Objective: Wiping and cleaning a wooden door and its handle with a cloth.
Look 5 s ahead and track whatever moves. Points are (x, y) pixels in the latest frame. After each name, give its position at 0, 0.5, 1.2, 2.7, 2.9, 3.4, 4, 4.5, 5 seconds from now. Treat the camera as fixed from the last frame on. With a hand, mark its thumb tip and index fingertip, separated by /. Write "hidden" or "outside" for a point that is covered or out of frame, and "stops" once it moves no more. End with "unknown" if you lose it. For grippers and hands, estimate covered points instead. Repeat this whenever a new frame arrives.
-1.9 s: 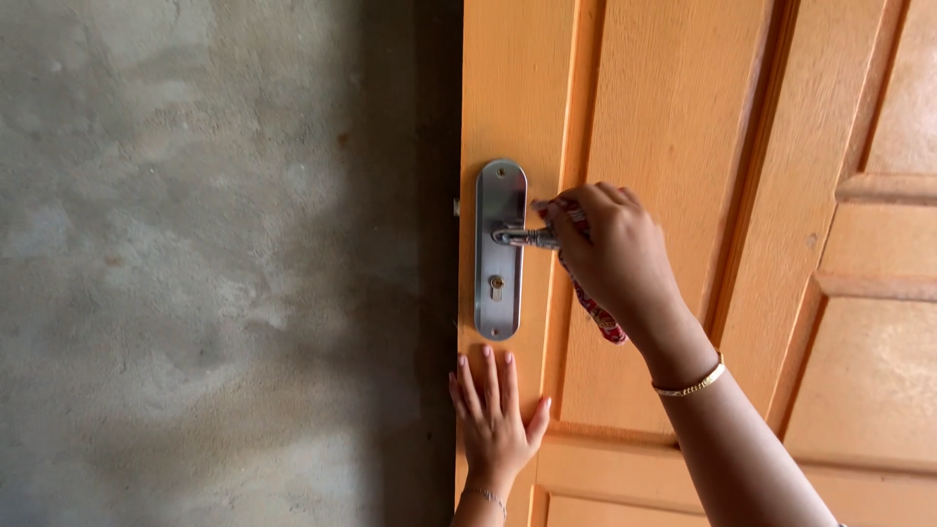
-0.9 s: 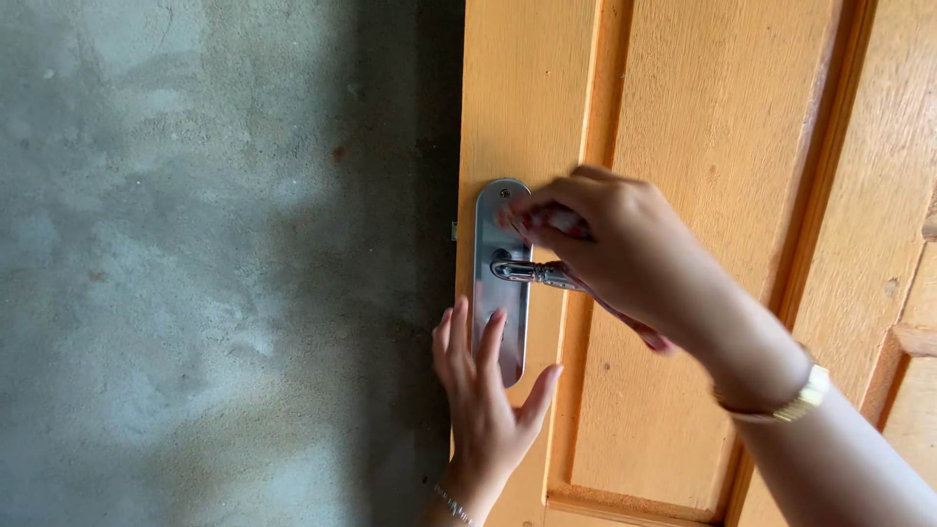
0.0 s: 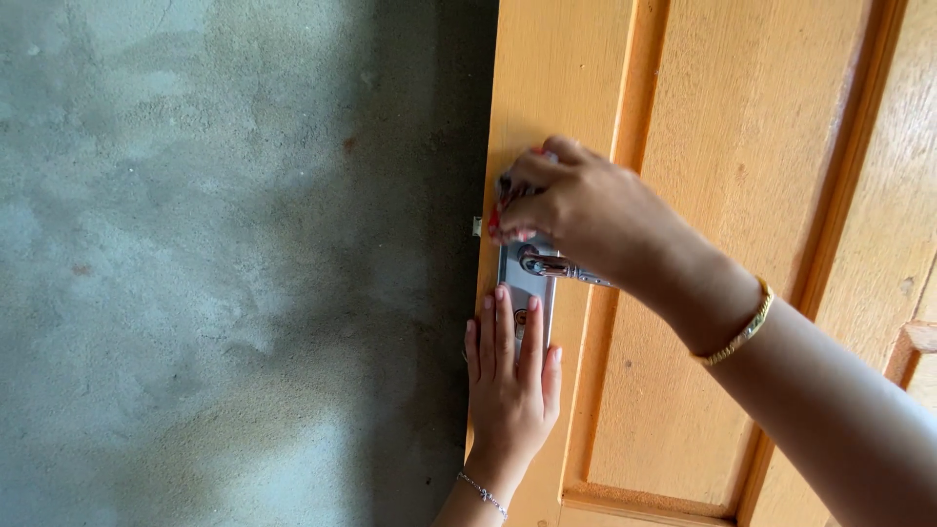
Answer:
red patterned cloth: (515, 190) (529, 198) (561, 181) (608, 342) (604, 351) (534, 324) (536, 328) (551, 320) (525, 350)
left hand: (556, 349)/(532, 299) (560, 357)/(537, 307) (558, 357)/(536, 307) (568, 364)/(539, 305) (554, 373)/(517, 315) (522, 404)/(494, 355) (517, 400)/(490, 353) (520, 400)/(481, 355) (506, 413)/(465, 365)
right hand: (517, 226)/(495, 217) (531, 233)/(513, 219) (557, 210)/(548, 202) (668, 311)/(641, 284) (652, 325)/(650, 307) (520, 360)/(524, 316) (532, 372)/(524, 321) (544, 363)/(534, 326) (526, 412)/(510, 368)

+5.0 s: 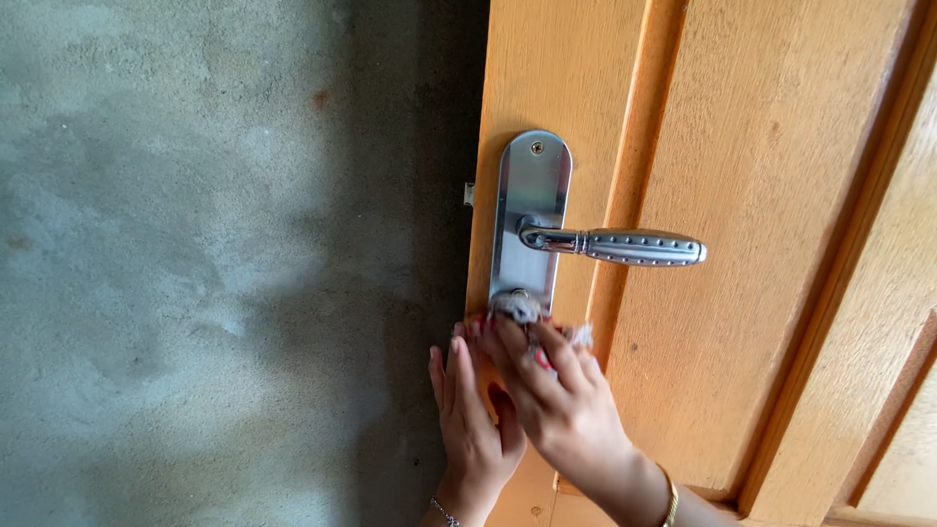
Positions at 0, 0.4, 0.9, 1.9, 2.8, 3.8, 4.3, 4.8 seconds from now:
red patterned cloth: (523, 322) (531, 338) (553, 329) (626, 267) (623, 221) (547, 295) (537, 320) (555, 414)
left hand: (506, 389)/(457, 343) (494, 390)/(461, 340) (487, 393)/(467, 339) (526, 398)/(519, 355) (523, 383)/(516, 346) (515, 390)/(498, 362) (520, 414)/(478, 381) (502, 437)/(486, 402)
right hand: (527, 389)/(507, 344) (539, 407)/(523, 362) (545, 364)/(541, 326) (588, 313)/(578, 275) (567, 241)/(564, 228) (542, 330)/(528, 294) (537, 378)/(522, 333) (552, 470)/(534, 428)

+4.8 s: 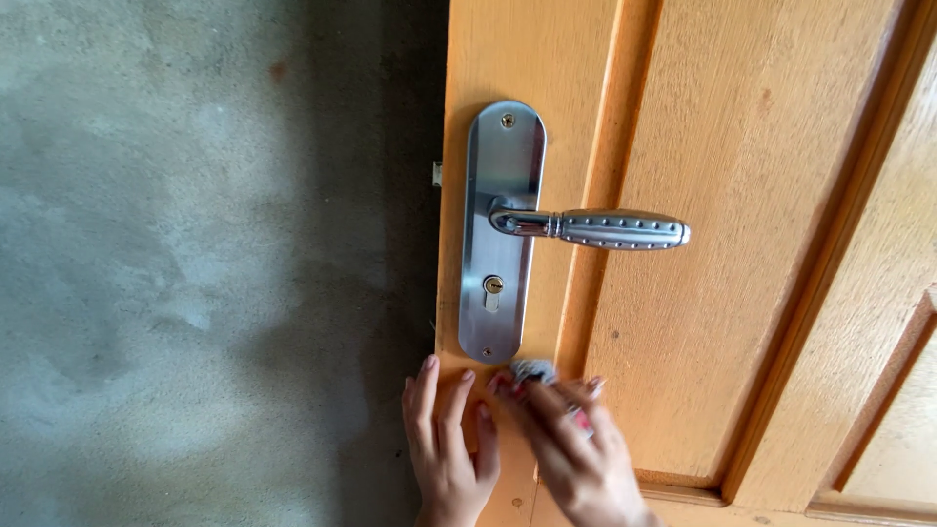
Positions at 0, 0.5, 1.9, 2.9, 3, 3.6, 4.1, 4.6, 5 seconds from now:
red patterned cloth: (537, 384) (553, 386) (798, 240) (598, 370) (597, 381) (596, 387) (591, 386) (587, 394) (566, 417)
left hand: (481, 408)/(461, 373) (486, 437)/(447, 399) (514, 462)/(477, 418) unknown
right hand: (535, 442)/(513, 399) (546, 433)/(528, 381) (806, 107)/(761, 115) (600, 424)/(575, 362) (600, 437)/(574, 371) (591, 443)/(554, 370) (583, 428)/(550, 369) (578, 434)/(557, 383) (566, 453)/(563, 414)

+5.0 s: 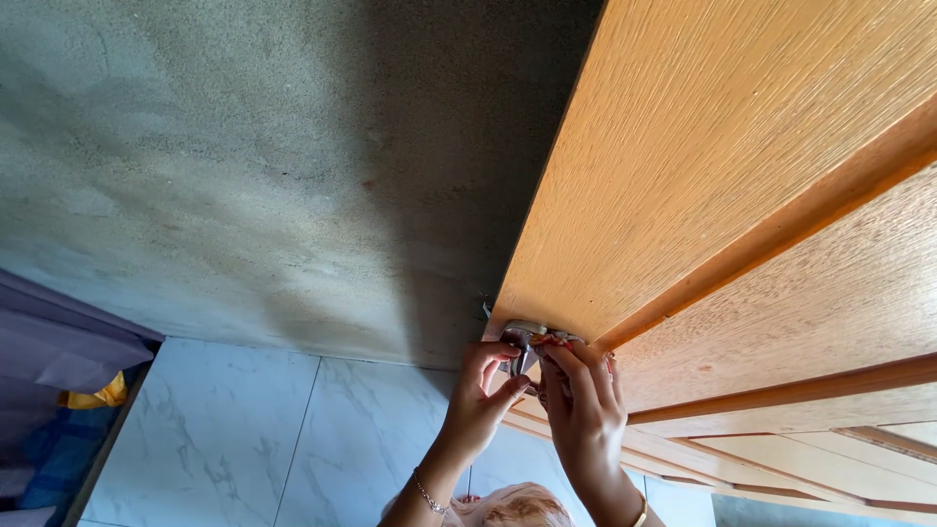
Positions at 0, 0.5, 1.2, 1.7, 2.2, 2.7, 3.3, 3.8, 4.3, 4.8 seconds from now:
red patterned cloth: (553, 340) (553, 344) (540, 359) (590, 410) (561, 463) (486, 464) (502, 354) (496, 344) (500, 348) (514, 338)
left hand: (529, 383)/(518, 353) (523, 381)/(508, 349) (497, 369)/(508, 345) (523, 387)/(513, 352) (519, 386)/(508, 352) (500, 420)/(489, 373) (507, 353)/(502, 333) (505, 343)/(497, 333) (512, 353)/(502, 335) (529, 341)/(510, 321)
right hand: (546, 358)/(552, 342) (540, 363)/(536, 345) (525, 379)/(518, 358) (595, 375)/(560, 381) (541, 405)/(521, 398) (510, 409)/(494, 402) (562, 410)/(565, 387) (568, 404)/(568, 378) (573, 418)/(565, 385) (580, 422)/(571, 390)

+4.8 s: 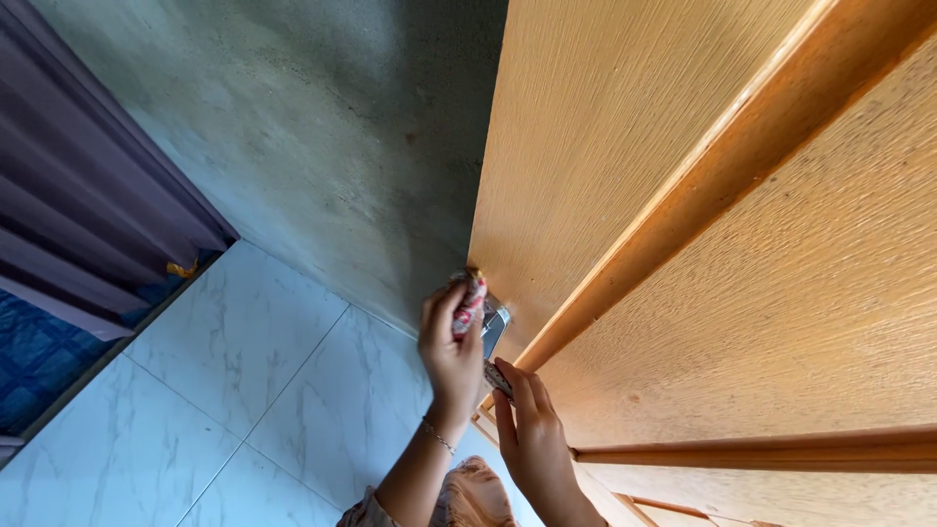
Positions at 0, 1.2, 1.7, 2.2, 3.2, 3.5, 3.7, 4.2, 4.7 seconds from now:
red patterned cloth: (468, 299) (474, 316) (463, 335) (475, 350) (468, 336) (473, 208) (590, 65) outside outside
left hand: (482, 307)/(469, 282) (489, 323)/(483, 321) (444, 309)/(455, 308) (448, 337)/(454, 318) (463, 335)/(452, 319) (484, 224)/(454, 195) (622, 137)/(625, 88) outside outside
right hand: (499, 393)/(503, 363) (499, 398)/(504, 370) (497, 398)/(502, 368) (499, 396)/(502, 364) (497, 389)/(498, 357) (551, 321)/(550, 299) (636, 235)/(661, 184) (688, 183)/(704, 121) (669, 164)/(709, 97)

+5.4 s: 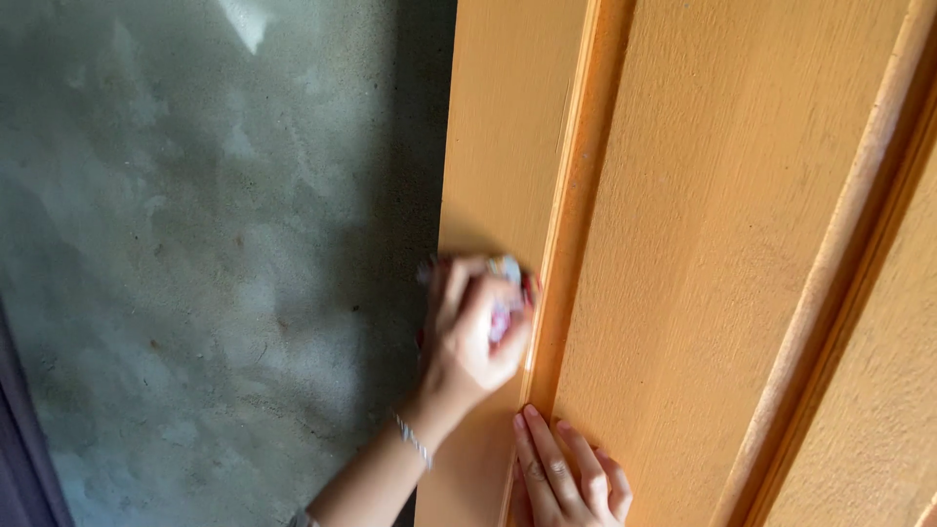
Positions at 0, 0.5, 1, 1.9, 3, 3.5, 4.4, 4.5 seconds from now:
red patterned cloth: (498, 293) (602, 244) (659, 239) (682, 306) (630, 455) (584, 499) (544, 452) (463, 388)
left hand: (519, 314)/(511, 304) (620, 274)/(633, 244) (673, 270)/(698, 244) (690, 336)/(722, 308) (624, 470)/(640, 435) (590, 516)/(608, 483) (534, 481)/(553, 436) (485, 424)/(492, 379)
right hand: (530, 448)/(527, 418) (618, 439)/(628, 402) (618, 436)/(631, 394) (710, 500)/(722, 457) (700, 501)/(701, 454) (684, 511)/(691, 461) (672, 513)/(679, 461) (674, 515)/(682, 465)

